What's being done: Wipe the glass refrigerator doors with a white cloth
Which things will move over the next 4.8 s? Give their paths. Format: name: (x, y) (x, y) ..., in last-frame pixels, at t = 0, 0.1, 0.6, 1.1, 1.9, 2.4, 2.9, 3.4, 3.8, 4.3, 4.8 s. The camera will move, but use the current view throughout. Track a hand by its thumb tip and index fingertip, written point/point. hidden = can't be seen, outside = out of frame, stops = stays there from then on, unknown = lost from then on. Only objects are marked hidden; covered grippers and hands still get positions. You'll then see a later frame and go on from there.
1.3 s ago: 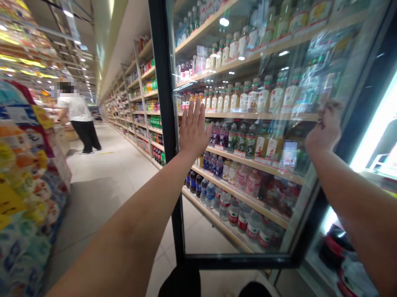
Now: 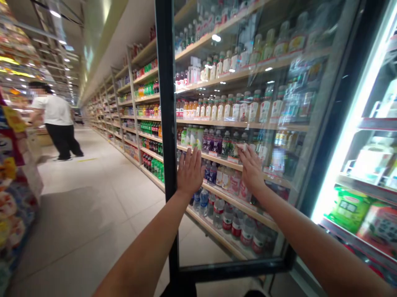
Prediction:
white cloth: (240, 148) (239, 144) (221, 161) (217, 166) (231, 181) (219, 177) (213, 162) (202, 171) (208, 145) (220, 175) (223, 134)
left hand: (203, 167)/(200, 152) (202, 166)/(201, 150) (203, 166)/(201, 152) (202, 167)/(202, 151) (204, 177)/(207, 166) unknown
right hand: (245, 165)/(239, 151) (241, 164)/(235, 149) (223, 178)/(212, 166) (222, 178)/(211, 167) (234, 191)/(221, 182) (229, 189)/(217, 179) (219, 179)/(209, 169) (206, 185)/(199, 173) (214, 153)/(200, 148) (241, 138)/(247, 119) (245, 138)/(247, 121)

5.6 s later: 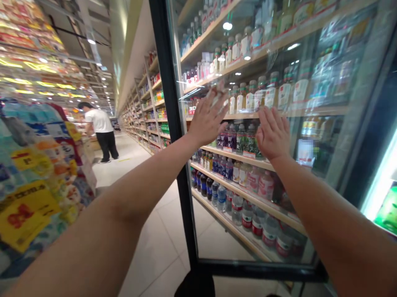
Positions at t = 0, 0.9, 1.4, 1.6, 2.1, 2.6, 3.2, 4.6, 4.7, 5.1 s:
white cloth: (218, 88) (239, 98) (229, 74) (209, 44) (226, 68) (234, 84) (222, 66) (214, 39) (245, 76) (255, 85)
left hand: (224, 116)/(228, 98) (225, 109)/(239, 97) (219, 95)/(232, 81) (216, 84)/(226, 62) (221, 93)/(230, 78) (218, 102)/(230, 84) (215, 97)/(231, 83) (216, 80)/(224, 58) (228, 93)/(242, 82) (233, 104)/(250, 93)
right hand: (259, 129)/(259, 111) (258, 130)/(259, 112) (258, 130)/(259, 112) (259, 130)/(259, 112) (259, 130)/(259, 110) (259, 130)/(259, 111) (259, 130)/(259, 111) (284, 116)/(286, 97) stops

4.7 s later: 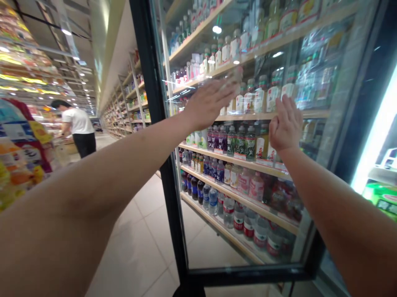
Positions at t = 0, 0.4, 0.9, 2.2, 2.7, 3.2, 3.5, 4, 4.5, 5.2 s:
white cloth: (236, 77) (246, 86) (252, 102) (232, 108) (220, 78) (204, 50) (230, 111) (216, 83) (195, 56) (220, 80)
left hand: (219, 94)/(232, 82) (224, 105)/(240, 95) (230, 113)/(248, 108) (209, 120)/(229, 110) (205, 105)/(223, 90) (197, 91)/(213, 70) (206, 122)/(227, 114) (202, 111)/(220, 97) (194, 99)/(207, 79) (207, 106)/(225, 91)

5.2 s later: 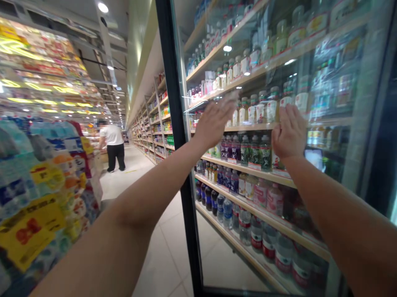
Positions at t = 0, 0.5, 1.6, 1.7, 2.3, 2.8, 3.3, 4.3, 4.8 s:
white cloth: (231, 98) (217, 80) (263, 115) (247, 94) (250, 109) (235, 123) (327, 123) (380, 114) (222, 91)
left hand: (220, 121)/(236, 106) (215, 110)/(228, 91) (242, 129)/(261, 119) (234, 116)/(250, 101) (236, 127)/(246, 109) (227, 155)/(228, 129) (215, 129)/(211, 109) stops
right hand: (277, 125)/(281, 107) (277, 126)/(280, 107) (279, 125)/(279, 107) (280, 125)/(280, 107) (251, 127)/(246, 107) (226, 140)/(226, 127) (309, 135)/(316, 121) (352, 108)/(354, 94) (225, 115)/(216, 100)

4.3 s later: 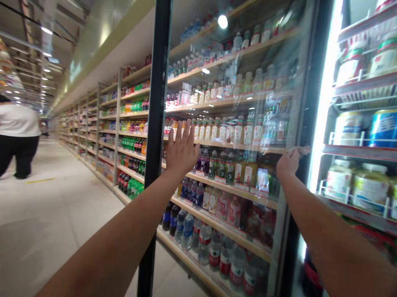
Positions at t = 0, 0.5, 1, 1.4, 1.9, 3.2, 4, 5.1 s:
white cloth: (300, 151) (207, 111) (293, 141) (205, 105) (293, 147) (271, 97) (300, 155) (266, 178)
left hand: (198, 145)/(195, 124) (198, 144)/(195, 124) (198, 145)/(195, 124) (200, 144)/(197, 123) (202, 142)/(197, 123) (199, 144)/(195, 124) (198, 145)/(196, 124) (192, 180)/(189, 162)
right hand: (287, 145)/(288, 136) (206, 132)/(200, 118) (277, 135)/(278, 127) (201, 126)/(196, 111) (282, 148)/(288, 141) (253, 92)/(254, 87) (285, 156)/(287, 145) (250, 191)/(255, 176)

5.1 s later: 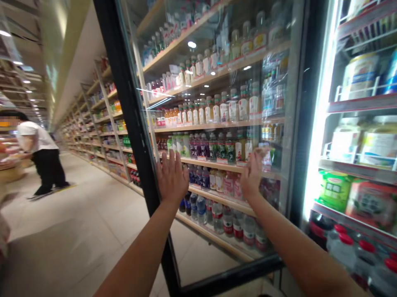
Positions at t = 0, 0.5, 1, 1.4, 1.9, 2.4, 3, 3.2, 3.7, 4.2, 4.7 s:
white cloth: (262, 153) (251, 175) (232, 185) (222, 201) (280, 190) (202, 225) (271, 221) (216, 223) (266, 177) (213, 145) (247, 90)
left hand: (185, 167)/(178, 150) (187, 192)/(181, 178) (191, 212)/(187, 199) (190, 228)/(189, 217) (192, 237)/(190, 225) (191, 249)/(187, 236) (191, 251)/(189, 236) (188, 255)/(190, 239) (185, 254)/(190, 238) (183, 196)/(188, 185) (175, 135)/(176, 124)
right hand: (247, 168)/(251, 152) (249, 191)/(244, 177) (228, 204)/(226, 189) (230, 215)/(219, 205) (267, 198)/(274, 186) (217, 236)/(204, 225) (258, 228)/(269, 218) (217, 241)/(213, 225) (261, 192)/(263, 179) (215, 168)/(209, 151) (232, 111)/(234, 94)

